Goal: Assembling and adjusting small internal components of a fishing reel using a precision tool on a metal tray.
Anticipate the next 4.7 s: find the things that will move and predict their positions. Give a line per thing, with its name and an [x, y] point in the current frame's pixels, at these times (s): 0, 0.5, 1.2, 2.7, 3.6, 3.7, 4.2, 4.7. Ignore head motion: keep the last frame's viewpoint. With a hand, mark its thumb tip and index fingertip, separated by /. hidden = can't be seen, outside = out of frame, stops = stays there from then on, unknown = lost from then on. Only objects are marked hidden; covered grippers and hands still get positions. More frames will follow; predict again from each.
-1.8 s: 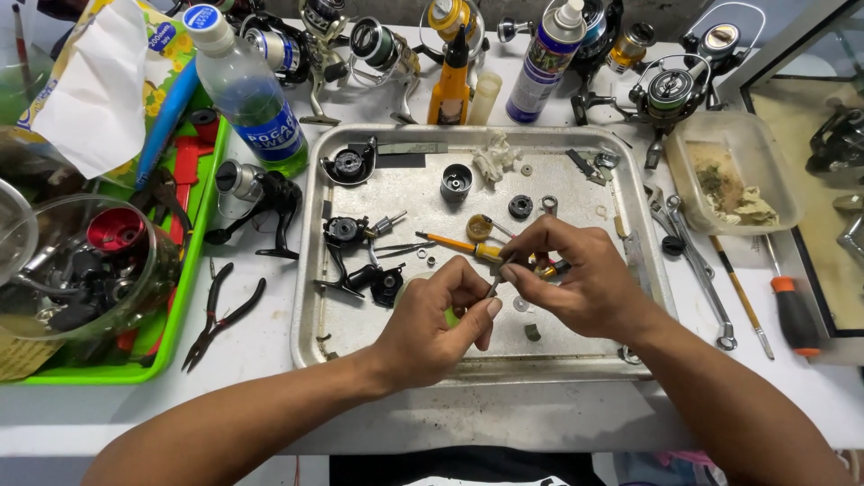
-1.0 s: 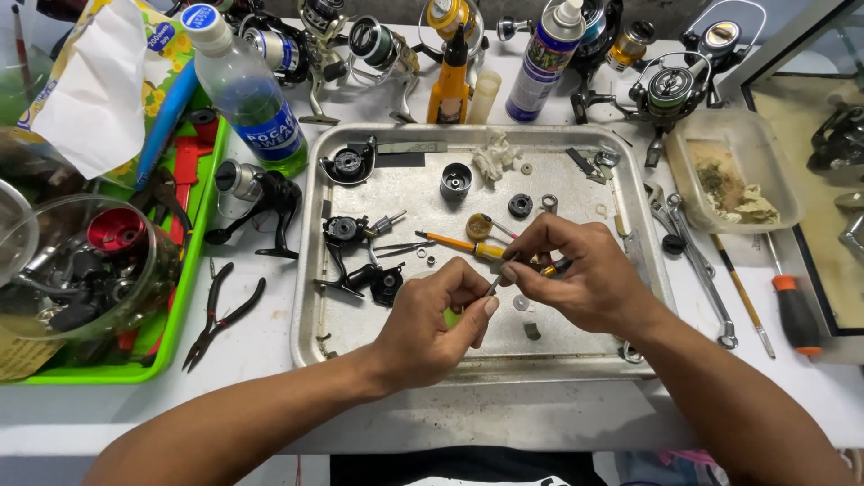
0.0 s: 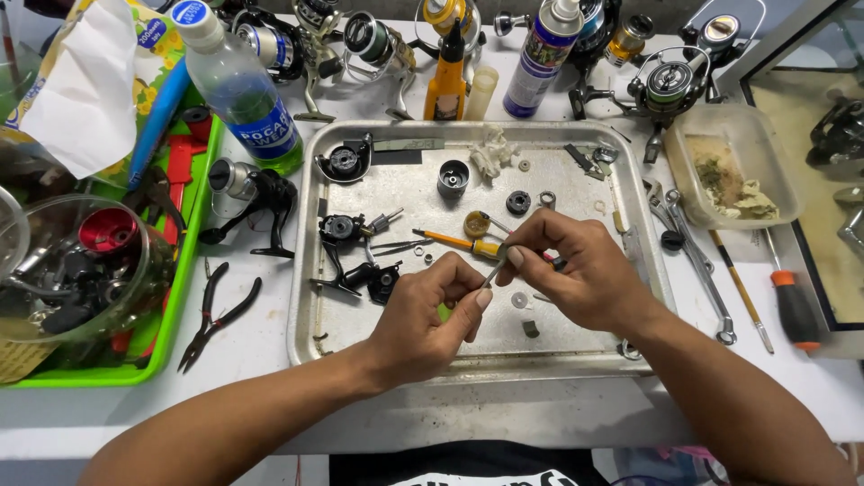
right hand: [508, 257]/[498, 256] [497, 265]/[496, 250] [498, 258]/[495, 246] [493, 259]/[499, 232] [496, 252]/[494, 237] [499, 256]/[499, 236] [489, 252]/[492, 239] [494, 256]/[495, 258]

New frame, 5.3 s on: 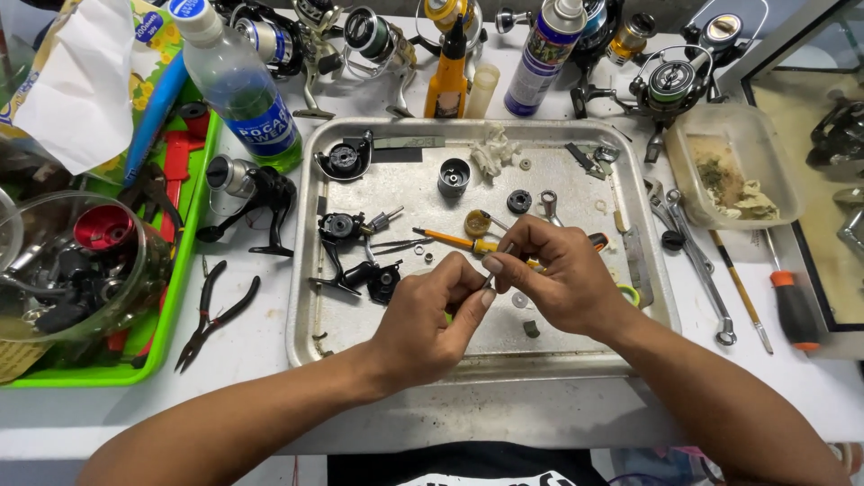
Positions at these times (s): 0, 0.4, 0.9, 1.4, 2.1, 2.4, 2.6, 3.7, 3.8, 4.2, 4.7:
thin metal reel shaft: [487, 281] [487, 277] [488, 272] [493, 279] [496, 293] [498, 294] [498, 293] [502, 297] [503, 294] [498, 291] [496, 284]
small gray sandpaper piece: [490, 262] [490, 257] [500, 257] [507, 267] [515, 287] [521, 293] [525, 294] [519, 298] [517, 297] [510, 291] [517, 284]
right hand: [490, 261]/[496, 266] [490, 257]/[494, 263] [496, 253]/[497, 259] [504, 271]/[506, 275] [513, 293]/[516, 301] [516, 298]/[521, 308] [522, 295]/[521, 309] [511, 304]/[525, 316] [513, 306]/[527, 315] [507, 297]/[517, 312] [514, 289]/[521, 302]

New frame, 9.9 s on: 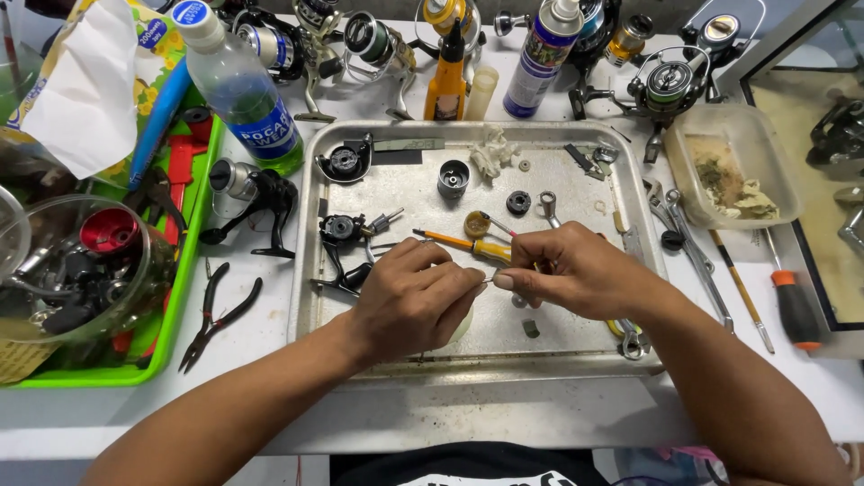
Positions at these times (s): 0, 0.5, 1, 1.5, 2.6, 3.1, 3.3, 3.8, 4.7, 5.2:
left hand: [479, 279]/[479, 284] [480, 279]/[480, 284] [478, 279]/[478, 286] [478, 279]/[480, 287] [478, 280]/[481, 285] [478, 278]/[482, 284] [480, 280]/[482, 286] [483, 279]/[487, 279] [491, 277]/[498, 273] [490, 275]/[494, 274]
right hand: [498, 284]/[514, 296] [513, 275]/[516, 293] [501, 282]/[516, 297] [507, 279]/[521, 296] [500, 282]/[513, 294] [509, 278]/[518, 294] [502, 284]/[519, 300] [513, 275]/[517, 281] [516, 276]/[527, 280] [510, 273]/[528, 278]

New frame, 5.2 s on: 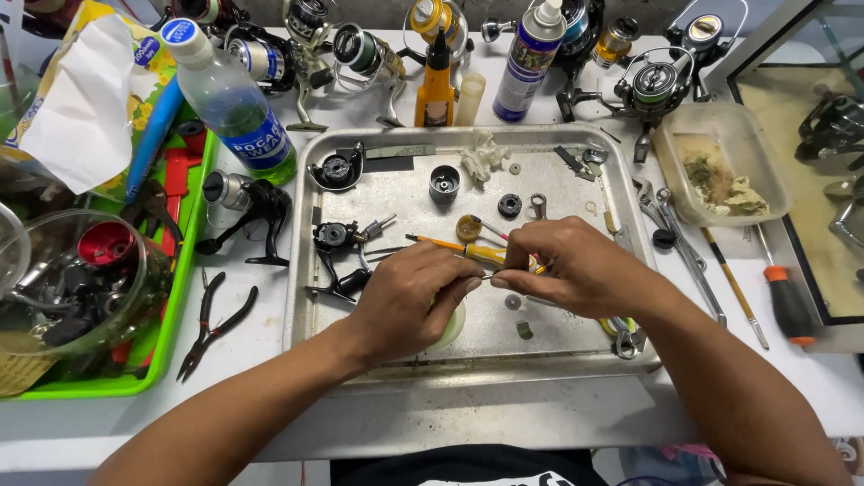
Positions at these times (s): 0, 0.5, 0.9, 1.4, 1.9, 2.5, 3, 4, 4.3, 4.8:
thin metal reel shaft: [486, 278] [488, 280] [490, 284] [486, 283] [483, 280] [481, 280] [481, 262] [484, 263] [482, 254] [484, 262]
small gray sandpaper piece: [497, 277] [507, 280] [507, 284] [501, 283] [496, 280] [497, 281] [520, 237] [492, 243] [493, 240] [501, 243]
right hand: [500, 275]/[518, 280] [506, 282]/[516, 286] [505, 287]/[518, 293] [500, 285]/[512, 292] [499, 285]/[507, 292] [498, 281]/[499, 295] [520, 239]/[516, 239] [494, 246]/[492, 240] [495, 243]/[498, 230] [499, 244]/[497, 249]

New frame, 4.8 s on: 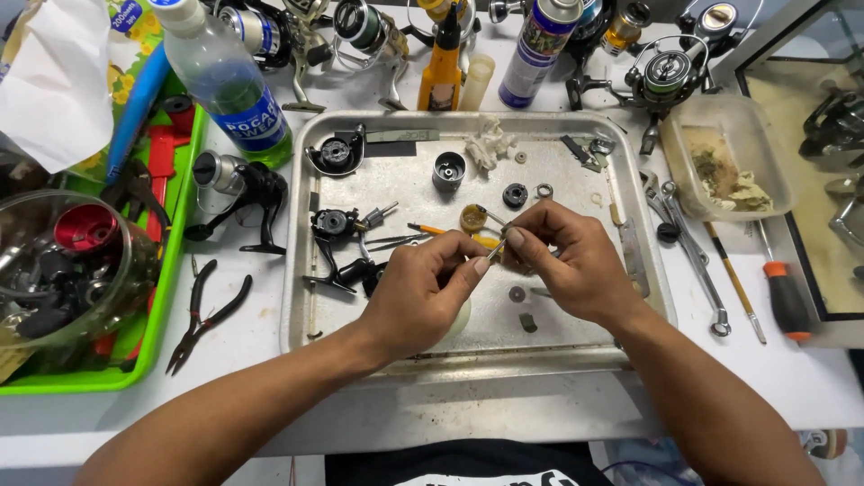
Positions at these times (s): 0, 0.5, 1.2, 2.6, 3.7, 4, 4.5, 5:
left hand: [482, 264]/[491, 268] [485, 268]/[494, 272] [484, 270]/[491, 276] [492, 281]/[498, 280] [496, 275]/[509, 251] [496, 279]/[507, 251] stops

